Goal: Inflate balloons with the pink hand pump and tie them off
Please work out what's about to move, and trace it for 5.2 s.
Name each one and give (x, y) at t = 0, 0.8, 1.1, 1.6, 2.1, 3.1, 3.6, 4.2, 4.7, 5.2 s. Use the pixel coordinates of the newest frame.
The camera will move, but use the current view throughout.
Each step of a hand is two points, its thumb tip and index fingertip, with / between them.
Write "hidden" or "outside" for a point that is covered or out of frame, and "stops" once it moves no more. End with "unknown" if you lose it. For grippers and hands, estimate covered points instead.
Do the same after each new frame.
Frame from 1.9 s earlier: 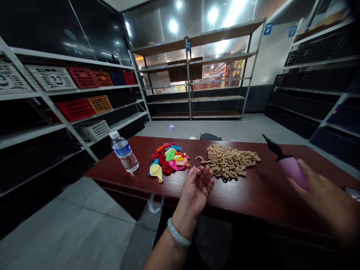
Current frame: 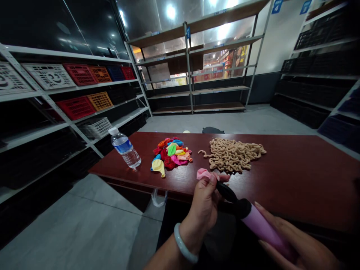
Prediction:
pink hand pump: (261, 227) (254, 221) (237, 158) (231, 132) (236, 138) (249, 142) (246, 141) (242, 146) (246, 144) (242, 146)
light pink balloon: (203, 174) (199, 173) (194, 137) (173, 117) (189, 123) (192, 123) (175, 119) (193, 122) (171, 119) (192, 125)
left hand: (214, 176)/(219, 179) (212, 175)/(217, 181) (205, 131)/(210, 136) (186, 114)/(189, 118) (203, 120)/(204, 125) (209, 123)/(209, 127) (191, 118)/(193, 122) (213, 123)/(216, 129) (188, 119)/(189, 122) (212, 125)/(215, 129)
right hand: (266, 243)/(255, 209) (257, 236)/(245, 201) (236, 170)/(234, 144) (232, 137)/(232, 128) (233, 141)/(233, 130) (231, 141)/(234, 134) (230, 141)/(232, 132) (227, 144)/(229, 136) (231, 144)/(233, 135) (227, 144)/(230, 136)

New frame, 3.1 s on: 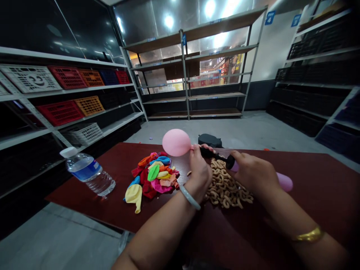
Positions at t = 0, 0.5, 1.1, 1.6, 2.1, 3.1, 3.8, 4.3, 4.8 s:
pink hand pump: (250, 170) (246, 167) (241, 175) (247, 171) (242, 174) (239, 176) (246, 173) (245, 177) (243, 173)
light pink balloon: (177, 143) (154, 138) (177, 142) (151, 137) (177, 145) (170, 135) (146, 140) (174, 142) (147, 136)
left hand: (198, 143)/(199, 148) (176, 135)/(179, 140) (203, 145)/(208, 151) (173, 135)/(174, 140) (203, 146)/(207, 152) (197, 142)/(200, 149) (170, 136)/(173, 141) (202, 146)/(206, 152) (176, 137)/(176, 141)
right hand: (227, 166)/(231, 155) (226, 166)/(229, 153) (222, 170)/(225, 158) (228, 169)/(229, 156) (223, 170)/(226, 158) (221, 173)/(224, 160) (225, 172)/(228, 162) stops

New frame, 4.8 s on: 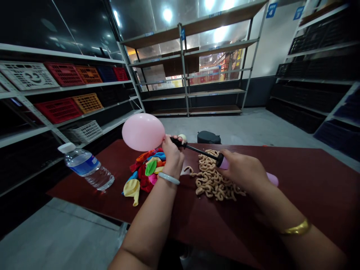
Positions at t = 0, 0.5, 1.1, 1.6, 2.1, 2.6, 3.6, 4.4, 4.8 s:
pink hand pump: (237, 167) (234, 170) (235, 165) (234, 170) (232, 168) (246, 169) (237, 168) (229, 167) (235, 167)
light pink balloon: (143, 132) (170, 133) (139, 131) (167, 131) (160, 125) (156, 136) (139, 131) (166, 130) (136, 136)
left hand: (172, 133)/(173, 137) (196, 141)/(199, 147) (168, 133)/(170, 136) (194, 141)/(197, 146) (186, 134)/(189, 140) (181, 138)/(182, 142) (167, 132)/(170, 137) (197, 139)/(202, 146) (169, 134)/(171, 138)

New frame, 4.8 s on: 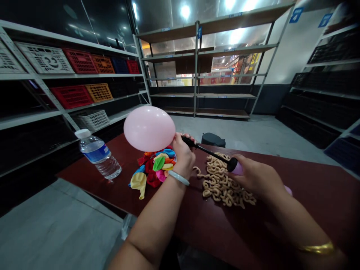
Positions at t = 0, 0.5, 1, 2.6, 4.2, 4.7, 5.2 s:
pink hand pump: (250, 173) (252, 177) (249, 178) (297, 194) stops
light pink balloon: (150, 129) (184, 129) (182, 132) (188, 113) (205, 115) (218, 124) (206, 121)
tan balloon tie: hidden hidden hidden hidden (207, 145) (176, 135) (207, 148)
left hand: (182, 131)/(183, 136) (209, 144)/(212, 149) (210, 145)/(213, 149) (191, 139)/(190, 143) (199, 144)/(201, 146) (206, 147)/(212, 152) (210, 151)/(203, 154)
right hand: (228, 171)/(232, 157) (228, 171)/(229, 154) (225, 168)/(226, 156) (209, 165)/(210, 166) (211, 141)/(215, 144) (186, 140)/(181, 135) (203, 148)/(203, 153)

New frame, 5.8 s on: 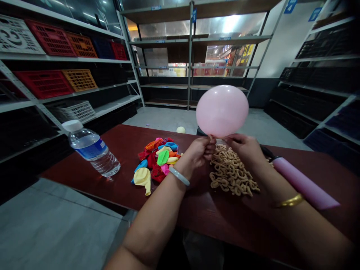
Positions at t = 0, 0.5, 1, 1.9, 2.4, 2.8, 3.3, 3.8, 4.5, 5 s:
light pink balloon: (222, 111) (230, 118) (228, 116) (231, 114) (237, 112) (235, 111) (238, 108) (232, 113) (228, 108) (261, 120)
tan balloon tie: (217, 139) (222, 145) (227, 146) (231, 146) (229, 148) (229, 149) (228, 148) (230, 148) (235, 149) hidden
left hand: (216, 140)/(212, 144) (222, 143)/(222, 146) (225, 147)/(226, 149) (232, 145)/(230, 151) (232, 145)/(231, 149) (233, 147)/(233, 151) (233, 145)/(237, 144) (234, 145)/(235, 149) (234, 144)/(235, 151) unknown
right hand: (224, 139)/(224, 139) (228, 147)/(223, 147) (231, 147)/(230, 144) (237, 145)/(238, 146) (239, 144)/(238, 143) (236, 146)/(236, 143) (241, 145)/(238, 145) (238, 145)/(239, 147) (238, 142)/(234, 142) (254, 136)/(239, 136)

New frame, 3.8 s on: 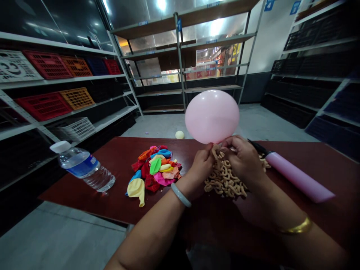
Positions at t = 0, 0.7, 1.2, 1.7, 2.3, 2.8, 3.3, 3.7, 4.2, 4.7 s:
light pink balloon: (212, 117) (208, 112) (240, 121) (218, 115) (201, 124) hidden hidden hidden hidden hidden
pale yellow balloon: (165, 167) (165, 167) (165, 167) (165, 167) (165, 167) (165, 167) (164, 162) (181, 145) (186, 147) (183, 141)
right hand: (222, 147)/(223, 150) (222, 144)/(219, 144) (234, 137)/(223, 138) (213, 148)/(212, 147) (207, 132)/(210, 133) (180, 156)/(180, 153) (173, 155)/(174, 152) (191, 138)/(190, 135) (237, 152)/(239, 138) unknown

